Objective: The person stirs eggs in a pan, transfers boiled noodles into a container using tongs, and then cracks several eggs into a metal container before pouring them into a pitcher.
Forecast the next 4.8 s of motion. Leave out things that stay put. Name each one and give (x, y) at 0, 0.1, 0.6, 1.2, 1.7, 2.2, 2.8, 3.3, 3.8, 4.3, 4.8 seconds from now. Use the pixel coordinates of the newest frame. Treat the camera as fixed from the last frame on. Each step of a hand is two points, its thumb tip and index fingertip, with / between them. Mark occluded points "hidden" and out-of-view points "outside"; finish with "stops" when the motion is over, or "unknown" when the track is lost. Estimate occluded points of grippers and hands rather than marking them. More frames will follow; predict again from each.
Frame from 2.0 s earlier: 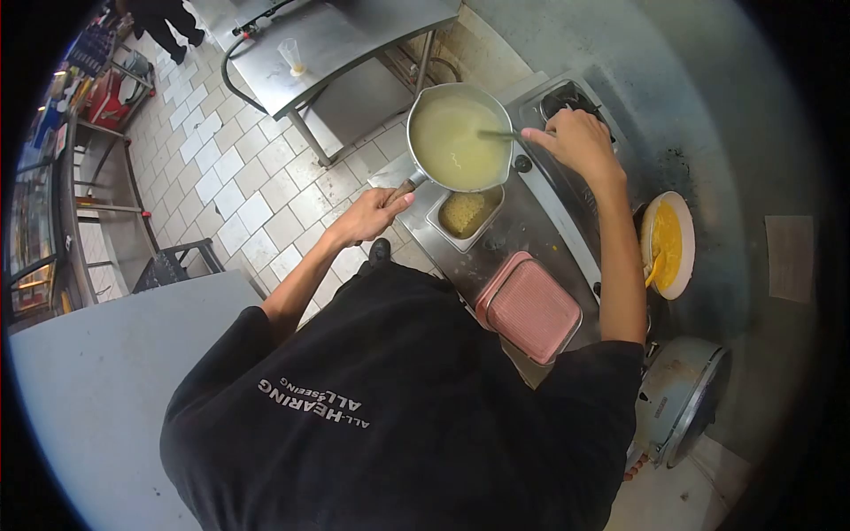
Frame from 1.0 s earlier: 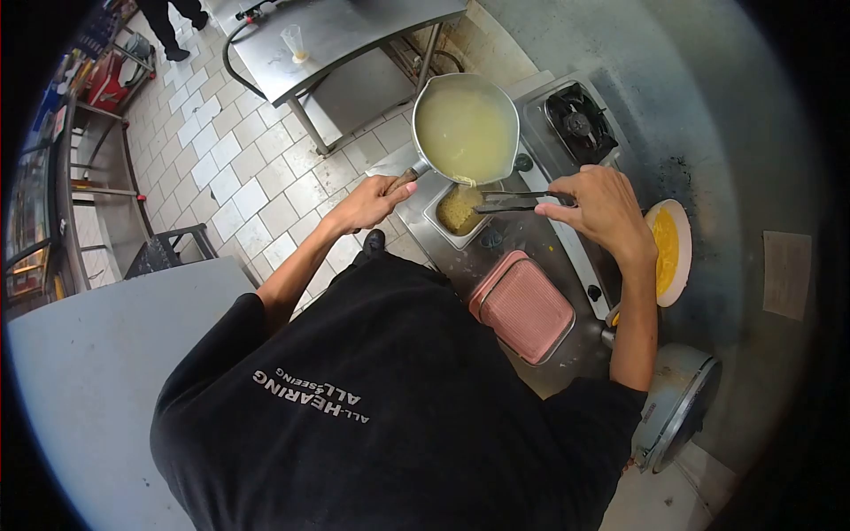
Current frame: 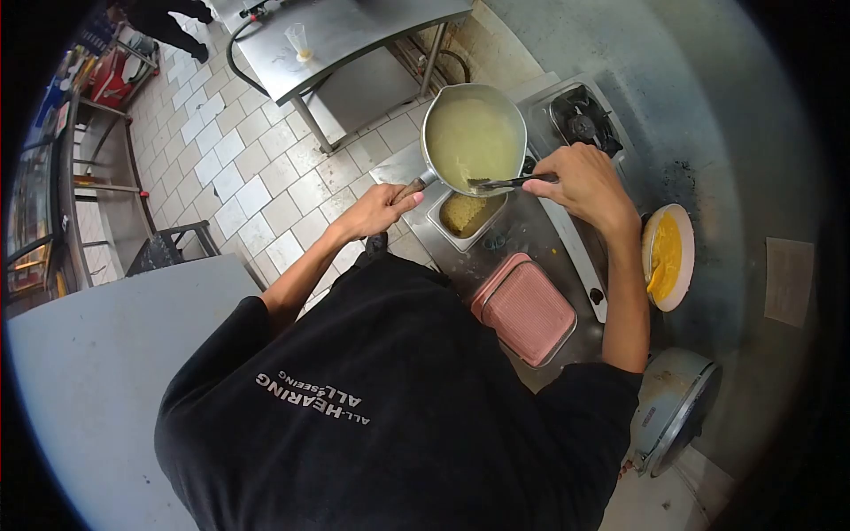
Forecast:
metal tongs: (509, 182) (520, 186) (538, 212) (515, 177) (533, 168) (513, 170) (535, 199) (535, 171) (530, 147) (517, 178) (530, 204)
left hand: (423, 196)/(394, 212) (422, 197)/(394, 212) (419, 193)/(393, 210) (421, 194)/(393, 209) (421, 193)/(395, 209) (425, 194)/(398, 211) (427, 194)/(400, 210) (425, 192)/(397, 208) (424, 192)/(398, 207) (430, 192)/(403, 209) (434, 187)/(410, 202)
right hand: (532, 186)/(544, 173) (546, 193)/(556, 179) (560, 224)/(580, 209) (540, 183)/(552, 172) (558, 174)/(581, 170) (529, 170)/(546, 162) (562, 204)/(573, 186) (556, 180)/(570, 169) (549, 159)/(572, 160) (546, 181)/(554, 174) (555, 216)/(566, 202)

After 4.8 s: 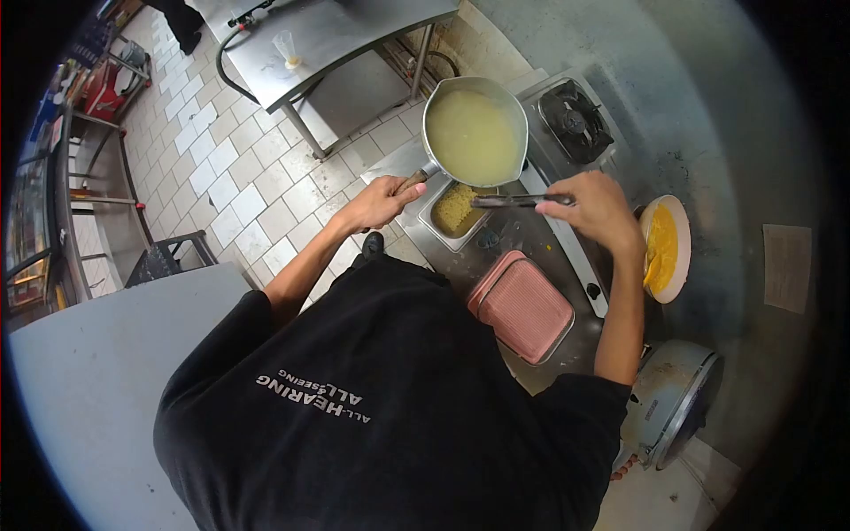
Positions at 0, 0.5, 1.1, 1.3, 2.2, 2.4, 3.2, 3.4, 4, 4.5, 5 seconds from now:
metal saucepan with wooden handle: (475, 131) (518, 106) (592, 106) stops
metal tongs: (519, 200) (487, 237) (495, 255) (502, 257) (513, 237) (488, 212) (467, 222) (460, 227) (345, 277) (233, 268) (168, 201)
rectangular steel container of noodles: (457, 212) (457, 212) (457, 212) (457, 212) (457, 212) (459, 205) (456, 218) (454, 227) (351, 264) (245, 275) (170, 221)
left hand: (423, 188)/(401, 204) (471, 148)/(449, 161) (561, 124)/(543, 134) (567, 128)/(550, 136) (473, 124)/(461, 129) (433, 220)/(425, 216) (431, 237)/(425, 212) (431, 243)/(426, 218) (336, 284)/(332, 263) (231, 299)/(228, 279) (156, 242)/(161, 226)
right hand: (545, 211)/(555, 197) (499, 265)/(513, 254) (499, 287)/(505, 285) (504, 290)/(509, 291) (527, 259)/(533, 257) (503, 224)/(511, 227) (473, 223)/(483, 225) (468, 226)/(478, 229) (351, 272)/(358, 264) (229, 261)/(237, 255) (166, 203)/(175, 195)

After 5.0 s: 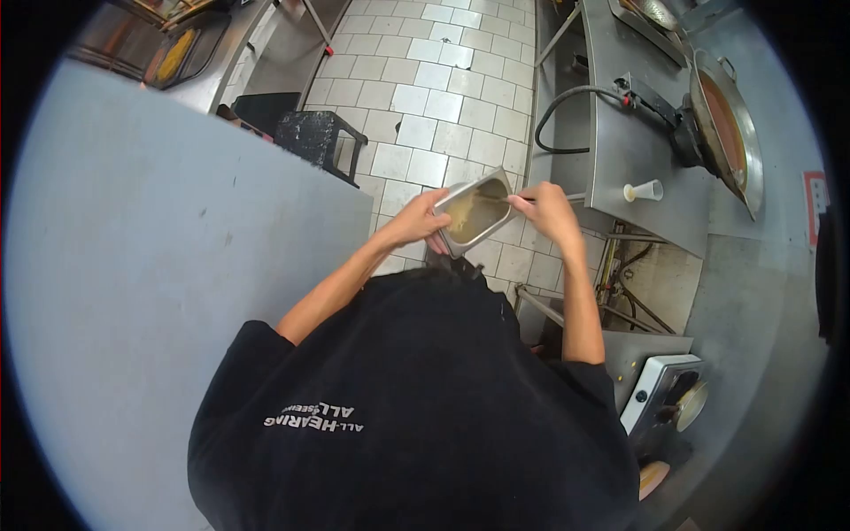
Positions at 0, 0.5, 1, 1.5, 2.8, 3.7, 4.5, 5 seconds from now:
metal tongs: (498, 199) (484, 57) outside outside outside outside stops
rectangular steel container of noodles: (474, 211) (476, 55) outside outside outside outside stops
left hand: (448, 216)/(459, 201) (450, 73)/(457, 69) outside outside outside outside stops
right hand: (500, 204)/(509, 204) (499, 61)/(508, 69) outside outside outside outside stops

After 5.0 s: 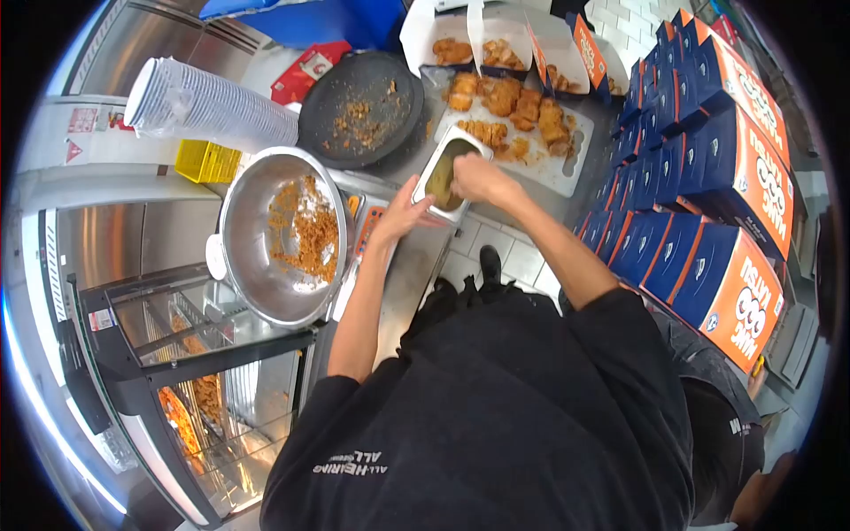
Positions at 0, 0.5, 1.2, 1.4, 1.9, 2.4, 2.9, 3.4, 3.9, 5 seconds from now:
metal tongs: (452, 187) (453, 183) (458, 178) (450, 190) (452, 186) (445, 180) (447, 175) (434, 154) hidden hidden
rectangular steel container of noodles: (449, 174) (445, 182) (447, 188) (446, 187) (447, 184) (448, 176) (445, 176) (423, 163) (469, 252) hidden
left hand: (430, 192)/(427, 175) (434, 200)/(425, 181) (431, 201)/(428, 186) (430, 196)/(421, 177) (430, 196)/(421, 176) (428, 192)/(414, 172) (428, 193)/(418, 177) (422, 177)/(424, 172) (552, 364)/(544, 373) (491, 508)/(493, 502)
right hand: (453, 181)/(463, 178) (456, 174)/(468, 172) (471, 171)/(472, 171) (466, 175)/(468, 173) (461, 179)/(470, 174) (453, 187)/(456, 176) (455, 167)/(462, 156) (472, 184)/(489, 158) (496, 432)/(497, 431) outside

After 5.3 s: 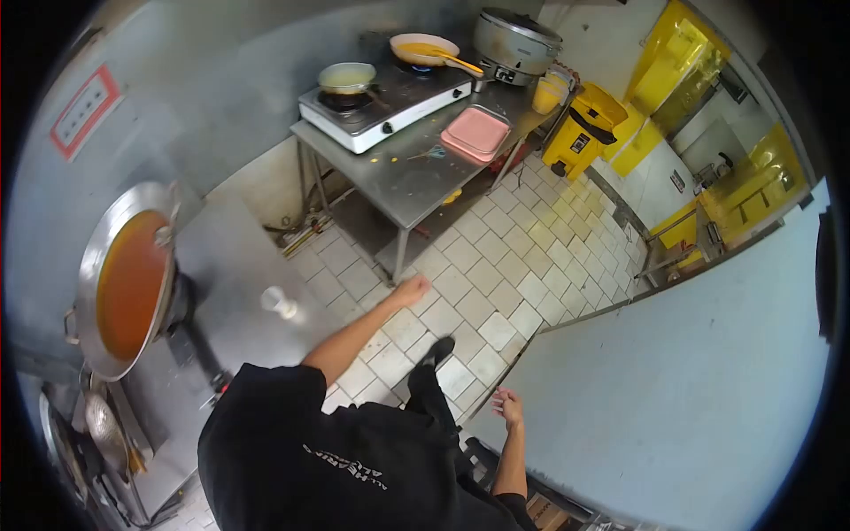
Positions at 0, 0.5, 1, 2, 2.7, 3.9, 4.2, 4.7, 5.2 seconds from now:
yellow spatula: (449, 58) (449, 58) (450, 58) (424, 47) (450, 48) (456, 45) (439, 43) (409, 45) (446, 43)
left hand: (428, 287)/(422, 291) (488, 192)/(486, 193) (487, 109)/(487, 112) (466, 64)/(468, 68) stops
right hand: (502, 391)/(496, 392) (501, 102)/(501, 100) (460, 68)/(463, 65) (434, 41)/(432, 44) (457, 31)/(455, 33) (460, 30)/(457, 29) (444, 29)/(442, 31) (418, 35)/(414, 35) (454, 28)/(453, 28)

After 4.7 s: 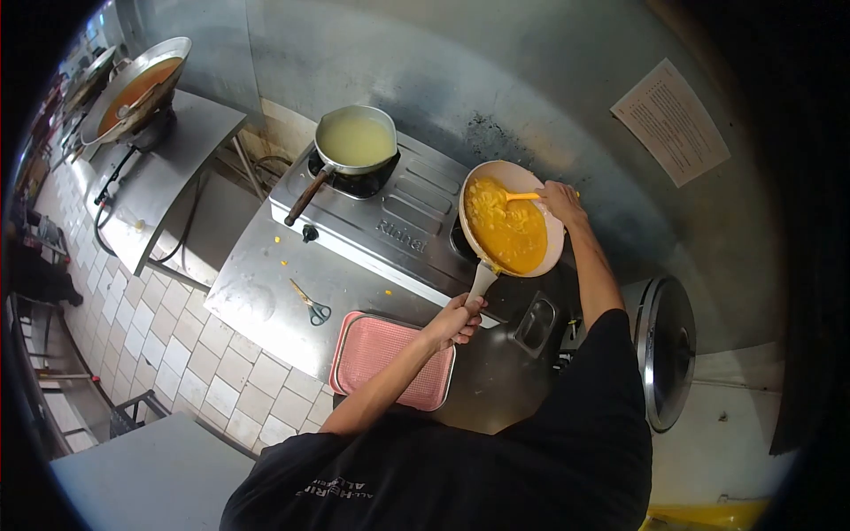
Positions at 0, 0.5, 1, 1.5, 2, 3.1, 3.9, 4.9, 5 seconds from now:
yellow spatula: (519, 196) (535, 247) (519, 227) (511, 253) (490, 279) (488, 292) stops
brown egg: hidden hidden hidden hidden hidden hidden (626, 457) (604, 487) (600, 490)
left hand: (482, 298)/(485, 306) (479, 298)/(484, 304) (480, 298)/(483, 306) (469, 285)/(484, 304) (459, 277)/(481, 303) (492, 427)/(492, 420) (607, 474)/(601, 474) (613, 451)/(604, 448) (614, 449)/(607, 446)
right hand: (540, 198)/(540, 194) (569, 245)/(573, 244) (539, 232)/(538, 232) (536, 285)/(534, 284) (477, 295)/(488, 300) (511, 496)/(507, 490) (621, 462)/(626, 457) (609, 486)/(605, 484) (606, 489)/(602, 486)

